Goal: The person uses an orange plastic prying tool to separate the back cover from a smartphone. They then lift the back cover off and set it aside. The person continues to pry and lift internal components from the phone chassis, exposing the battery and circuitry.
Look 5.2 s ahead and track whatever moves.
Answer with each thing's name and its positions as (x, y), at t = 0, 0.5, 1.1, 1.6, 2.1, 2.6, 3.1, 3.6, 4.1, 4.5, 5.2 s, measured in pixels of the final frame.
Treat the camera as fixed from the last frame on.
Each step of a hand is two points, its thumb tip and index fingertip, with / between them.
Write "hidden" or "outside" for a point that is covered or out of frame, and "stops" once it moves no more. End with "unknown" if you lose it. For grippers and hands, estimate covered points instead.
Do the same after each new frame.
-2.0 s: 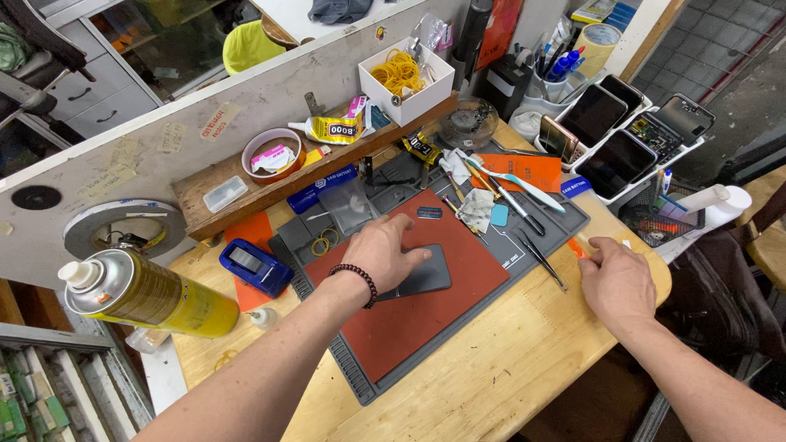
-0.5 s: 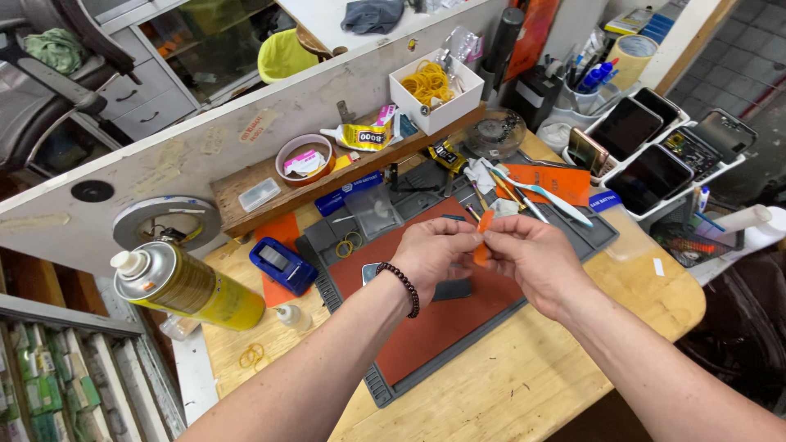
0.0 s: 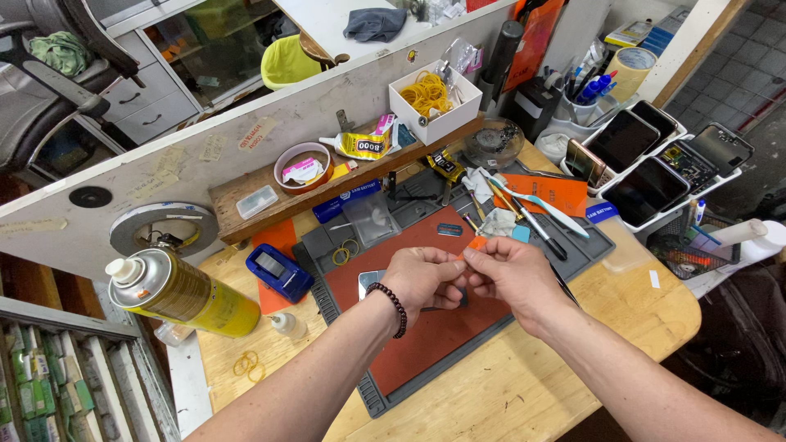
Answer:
small orange plastic strip: (475, 247) (480, 242) (487, 241) (494, 246) (470, 242) (477, 244) (498, 251) (521, 261) (531, 275) stops
large orange plastic prying sheet: (542, 194) (542, 194) (542, 194) (542, 194) (542, 194) (542, 194) (542, 194) (544, 190) (593, 201) (507, 302) (538, 312)
left hand: (460, 264)/(459, 268) (463, 259)/(462, 260) (470, 257)/(468, 258) (476, 261)/(474, 263) (454, 255)/(456, 260) (459, 259)/(457, 262) (481, 264)/(483, 268) (510, 281)/(508, 281) (507, 256)/(499, 268) (502, 265)/(502, 274) (491, 263)/(492, 265)
right hand: (471, 252)/(470, 260) (478, 262)/(474, 266) (498, 259)/(487, 264) (504, 248)/(499, 246) (547, 258)/(539, 259) (549, 284)/(558, 274) (580, 236)/(581, 225) (570, 204)/(582, 204) (620, 190)/(614, 182) (527, 261)/(520, 268) (512, 278)/(506, 271)

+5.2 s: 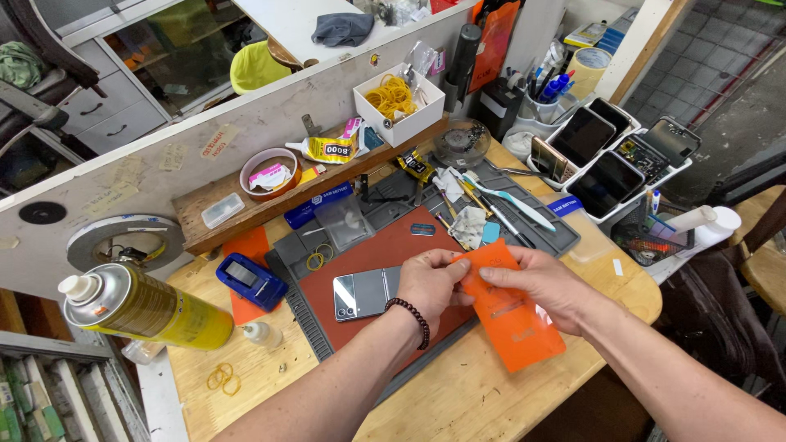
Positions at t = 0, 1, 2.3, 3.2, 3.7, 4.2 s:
large orange plastic prying sheet: (510, 306) (481, 261) (421, 242) (414, 240) (424, 215) (449, 235)
left hand: (466, 260)/(467, 262) (404, 322)/(384, 278) (409, 322)/(397, 273) (410, 322)/(395, 276) (407, 325)/(396, 271) (397, 250)/(389, 237)
right hand: (487, 274)/(481, 268) (463, 258)/(463, 256) (418, 256)/(418, 228) (415, 261)/(409, 238) (427, 219)/(418, 212) (422, 252)/(419, 218)

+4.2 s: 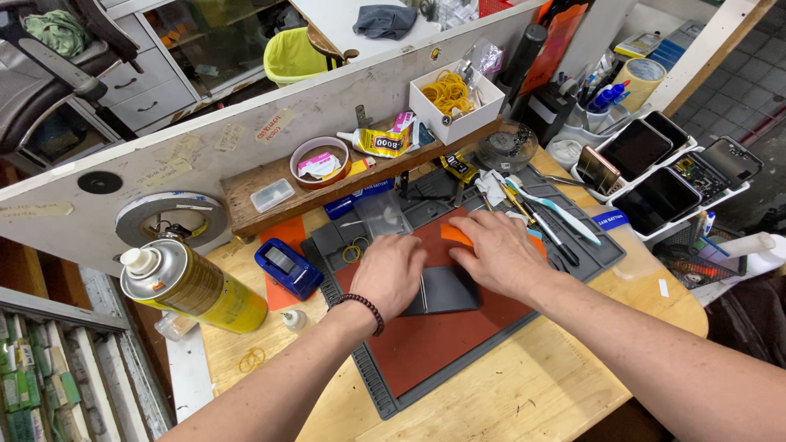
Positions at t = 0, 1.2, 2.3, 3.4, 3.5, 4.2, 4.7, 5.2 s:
large orange plastic prying sheet: (485, 238) (513, 255) (494, 253) (494, 252) (498, 253) (455, 231) (448, 236) (448, 234)
left hand: (429, 249)/(421, 235) (422, 271)/(420, 248) (433, 319)/(422, 270) (436, 308)/(422, 265) stops
right hand: (454, 253)/(453, 219) (492, 246)/(484, 248) (490, 261)/(490, 255) (490, 261)/(492, 254) (490, 258)/(491, 254) (449, 244)/(448, 231) (444, 251)/(437, 234) (445, 250)/(437, 233)

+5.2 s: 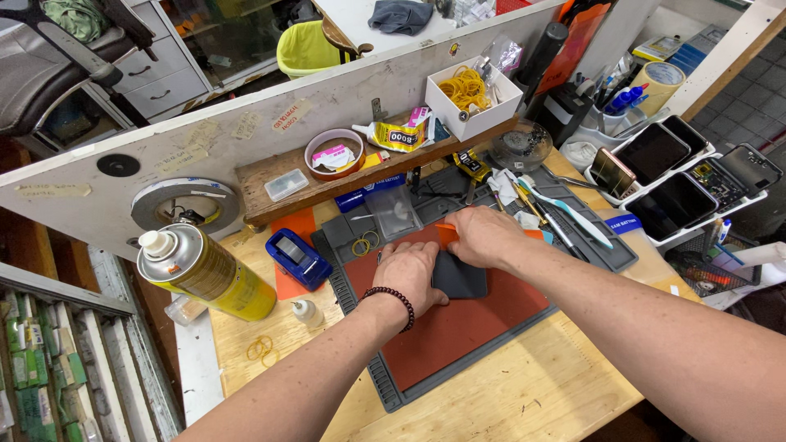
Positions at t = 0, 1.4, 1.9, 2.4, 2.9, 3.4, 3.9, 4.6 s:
large orange plastic prying sheet: (457, 232) (458, 235) (468, 234) (467, 235) (471, 236) (476, 236) (476, 235) (511, 252)
left hand: (445, 303)/(433, 258) (445, 305)/(438, 259) (445, 304)/(438, 259) (443, 306)/(448, 253) (443, 306)/(448, 254) (443, 304)/(444, 261) (444, 306)/(452, 257) (442, 305)/(452, 257)
right hand: (453, 247)/(445, 230) (463, 256)/(455, 229) (471, 253)/(471, 236) (470, 251)/(463, 236) (474, 251)/(473, 239) (476, 252)/(470, 236) (478, 251)/(469, 235) (478, 252)/(483, 249)

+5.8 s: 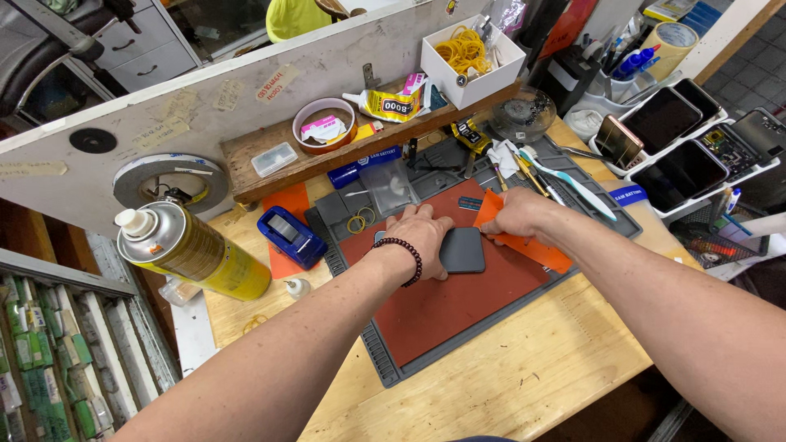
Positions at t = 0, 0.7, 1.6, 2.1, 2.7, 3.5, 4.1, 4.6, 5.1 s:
dark gray flip smartphone: (436, 250) (435, 253) (438, 250) (437, 251) (437, 251) (433, 255) (445, 265) stops
large orange plastic prying sheet: (518, 237) (519, 245) (517, 245) (523, 250) (526, 256) (518, 246) (498, 239) (500, 242) (504, 243)
left hand: (441, 284)/(450, 229) (440, 282)/(450, 230) (449, 282)/(442, 229) (450, 280)/(443, 228) (451, 278)/(442, 228) (452, 266)/(426, 229) (467, 259)/(416, 200) (440, 259)/(426, 204) (442, 260)/(429, 206)
right hand: (483, 232)/(485, 226) (481, 234)/(493, 229) (478, 232)/(485, 231) (483, 243)/(495, 241) (486, 247)/(495, 245) (480, 234)/(488, 232) (460, 221)/(471, 217) (463, 225)/(479, 216) (464, 231)/(477, 227)

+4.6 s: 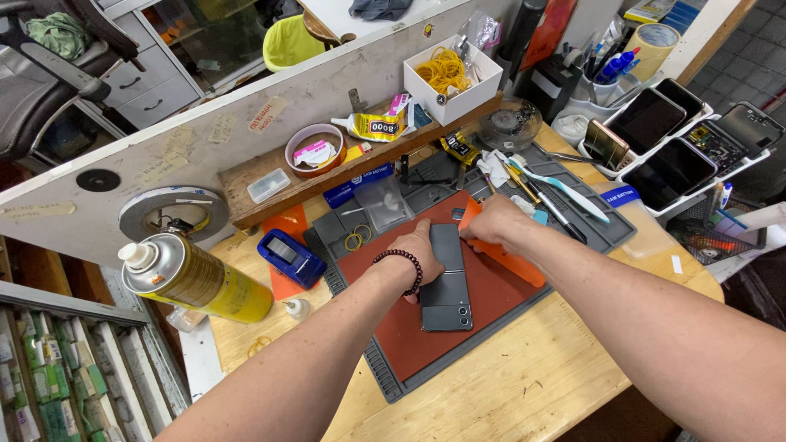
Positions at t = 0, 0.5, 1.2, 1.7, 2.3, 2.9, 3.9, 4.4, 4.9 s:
large orange plastic prying sheet: (500, 249) (503, 251) (507, 255) (510, 263) (513, 263) (502, 263) (509, 263) (513, 266) (516, 266)
right hand: (462, 235)/(477, 225) (463, 241)/(476, 236) (464, 249)/(472, 245) (469, 255)/(484, 245) (471, 257)/(482, 256) (461, 251)/(470, 252) (467, 252)/(475, 254) (472, 258)/(480, 255) (473, 260)/(482, 257)

